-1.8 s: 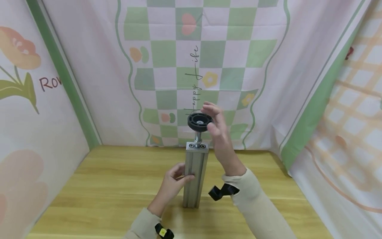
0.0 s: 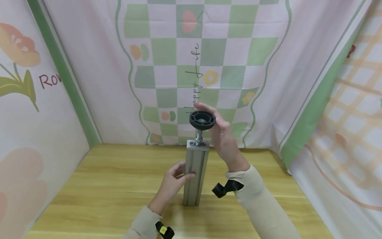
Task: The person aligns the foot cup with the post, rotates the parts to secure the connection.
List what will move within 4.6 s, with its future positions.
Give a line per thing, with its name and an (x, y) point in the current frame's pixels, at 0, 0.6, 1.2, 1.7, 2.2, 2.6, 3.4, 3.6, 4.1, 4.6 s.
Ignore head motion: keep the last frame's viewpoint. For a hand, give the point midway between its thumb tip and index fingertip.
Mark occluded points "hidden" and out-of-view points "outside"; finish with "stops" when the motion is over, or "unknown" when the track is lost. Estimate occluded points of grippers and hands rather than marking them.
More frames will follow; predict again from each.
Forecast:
right hand: (214, 110) (213, 115) (212, 120) (215, 110) (214, 113) (215, 119) (214, 109) (214, 111) (215, 117) (213, 120)

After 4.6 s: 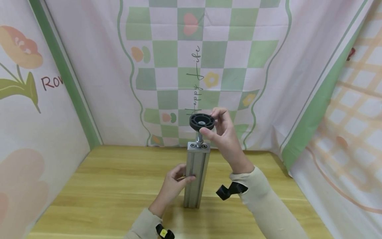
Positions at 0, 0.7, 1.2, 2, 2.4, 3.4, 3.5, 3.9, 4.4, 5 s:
right hand: (214, 122) (215, 114) (217, 119) (216, 113) (215, 114) (214, 124) (215, 120) (214, 111) (212, 115) (216, 119)

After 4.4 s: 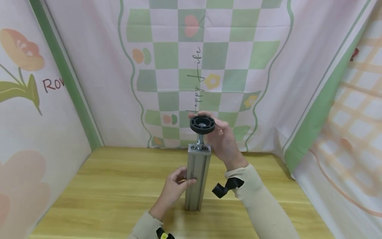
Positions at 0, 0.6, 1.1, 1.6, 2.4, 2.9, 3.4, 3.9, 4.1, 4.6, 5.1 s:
right hand: (213, 117) (217, 121) (216, 125) (214, 117) (218, 121) (217, 129) (217, 122) (216, 117) (217, 120) (218, 123) (215, 127)

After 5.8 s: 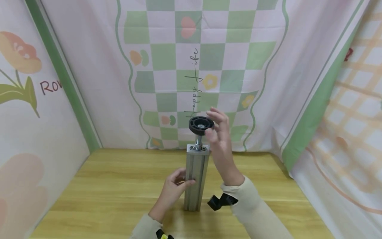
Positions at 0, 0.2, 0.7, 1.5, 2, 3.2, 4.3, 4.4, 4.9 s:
right hand: (214, 120) (216, 117) (215, 120) (216, 128) (213, 130) (216, 126) (213, 117) (213, 118) (213, 124)

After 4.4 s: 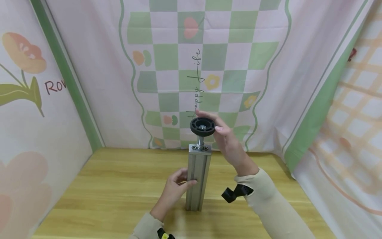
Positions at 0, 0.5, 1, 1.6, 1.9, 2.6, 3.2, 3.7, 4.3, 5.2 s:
right hand: (215, 118) (215, 124) (212, 128) (217, 116) (215, 118) (213, 125) (215, 118) (216, 119) (217, 126) (216, 119)

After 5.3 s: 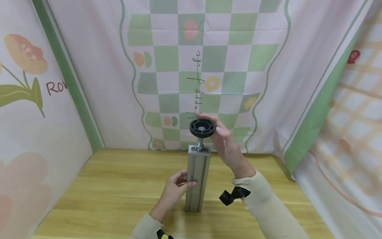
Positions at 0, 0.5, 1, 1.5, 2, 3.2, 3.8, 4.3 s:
right hand: (215, 120) (216, 124) (216, 128) (217, 121) (216, 122) (218, 120) (217, 124) (215, 127)

